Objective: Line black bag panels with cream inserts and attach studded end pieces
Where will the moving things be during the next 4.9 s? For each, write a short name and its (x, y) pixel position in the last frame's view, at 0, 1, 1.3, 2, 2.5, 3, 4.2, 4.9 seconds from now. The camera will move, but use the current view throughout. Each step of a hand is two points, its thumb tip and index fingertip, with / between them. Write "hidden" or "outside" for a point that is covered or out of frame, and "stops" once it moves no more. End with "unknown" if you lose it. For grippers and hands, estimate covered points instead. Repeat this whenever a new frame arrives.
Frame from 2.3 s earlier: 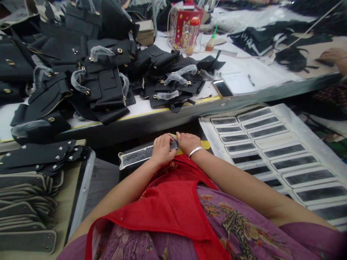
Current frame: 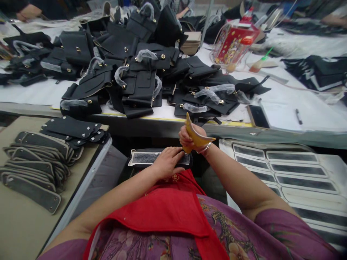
yellow Y-shaped scraper tool: (196, 136) (184, 147) (153, 141) (138, 138) (140, 138) (141, 138) (153, 143) (158, 177)
left hand: (184, 169)/(185, 154) (175, 169)/(176, 153) (116, 151)/(131, 147) (116, 152)/(135, 150) (123, 151)/(134, 152) (125, 151)/(134, 154) (134, 148)/(139, 146) (117, 151)/(130, 149)
right hand: (187, 120)/(188, 135) (180, 131)/(179, 149) (136, 137)/(148, 140) (121, 148)/(133, 146) (122, 149)/(134, 147) (125, 149)/(135, 148) (134, 147)/(146, 150) (146, 169)/(149, 166)

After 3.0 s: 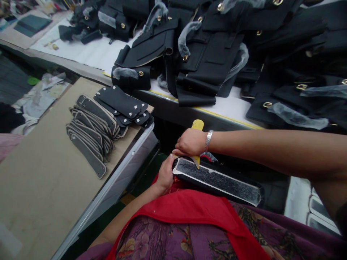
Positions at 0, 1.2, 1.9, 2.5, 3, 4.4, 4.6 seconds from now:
yellow Y-shaped scraper tool: (195, 142) (211, 157) (223, 230) (164, 189) (171, 180) (179, 180) (196, 200)
left hand: (172, 154)/(180, 158) (184, 153)/(188, 152) (166, 154)/(179, 153) (160, 148)/(181, 151) (172, 144)/(182, 145) (201, 152)/(198, 146) (178, 136)/(187, 138)
right hand: (174, 152)/(182, 150) (184, 153)/(195, 157) (209, 207)/(206, 194) (167, 180)/(165, 178) (172, 173)/(168, 173) (180, 172)/(176, 173) (199, 191)/(191, 196)

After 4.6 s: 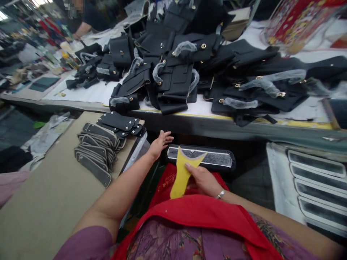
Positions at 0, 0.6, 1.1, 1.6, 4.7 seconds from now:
yellow Y-shaped scraper tool: (183, 170) (217, 136) (208, 115) (212, 118) (212, 118)
left hand: (163, 131)/(172, 133) (172, 149)/(173, 145) (173, 149)/(173, 144) unknown
right hand: (185, 164)/(181, 170) (216, 134)/(217, 136) (210, 114)/(208, 121) (232, 115)/(223, 124) (221, 213)/(216, 190)

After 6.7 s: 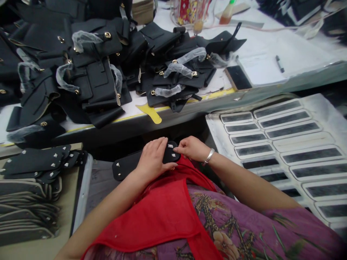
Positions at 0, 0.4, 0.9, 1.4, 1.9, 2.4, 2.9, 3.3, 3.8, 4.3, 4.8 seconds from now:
left hand: (172, 164)/(165, 141) (178, 162)/(172, 141) (178, 160)/(174, 143) (170, 163)/(162, 141) (109, 168)/(110, 175) (110, 168)/(111, 174) (111, 169)/(109, 176) (113, 170)/(108, 173) (141, 175)/(134, 147) (143, 174)/(137, 151) (142, 171)/(135, 152)
right hand: (174, 149)/(181, 155) (175, 149)/(182, 155) (175, 148)/(182, 155) (174, 149)/(182, 154) (168, 150)/(180, 156) (165, 152)/(178, 156) (164, 153)/(179, 157) (164, 152)/(177, 156) (159, 154)/(160, 139) (155, 170)/(147, 148) (150, 169)/(147, 145)

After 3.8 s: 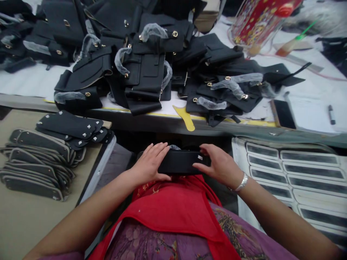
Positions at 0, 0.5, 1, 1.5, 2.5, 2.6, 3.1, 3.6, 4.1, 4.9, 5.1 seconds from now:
left hand: (168, 177)/(170, 148) (168, 177)/(168, 152) (168, 173)/(164, 152) (173, 174)/(171, 150) (199, 176)/(199, 153) (199, 178)/(199, 154) (200, 178)/(201, 154) (183, 167)/(177, 151) (172, 166)/(165, 148) (140, 160)/(143, 153) (141, 160)/(142, 154)
right hand: (195, 165)/(198, 150) (182, 178)/(179, 152) (179, 176)/(179, 150) (181, 174)/(179, 150) (207, 165)/(213, 169) (207, 165)/(214, 169) (208, 167)/(214, 171) (205, 165)/(213, 169) (177, 175)/(173, 151) (152, 175)/(157, 152) (151, 175)/(156, 152)

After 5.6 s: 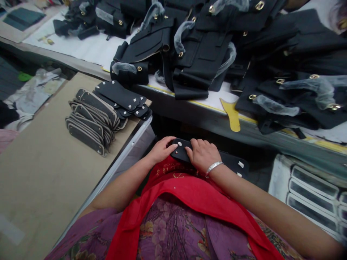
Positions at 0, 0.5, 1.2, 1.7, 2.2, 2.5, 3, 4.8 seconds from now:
black bag body with cream-edged insert: (209, 158) (209, 158) (209, 158) (209, 158) (209, 158) (209, 158) (205, 165) (144, 183)
black studded end piece: (209, 157) (204, 157) (210, 160) (210, 160) (201, 158) (206, 159) (212, 163) (115, 164)
left hand: (176, 146)/(177, 139) (204, 143)/(198, 143) (183, 151)/(182, 139) (183, 149)/(182, 140) (182, 147)/(181, 139) (183, 149)/(181, 139) (186, 154)/(185, 142) (98, 155)/(111, 138)
right hand: (186, 148)/(192, 145) (205, 154)/(212, 150) (248, 176)/(239, 165) (227, 162)/(224, 155) (190, 155)/(192, 146) (214, 167)/(218, 148) (249, 173)/(241, 165) (111, 190)/(116, 160)

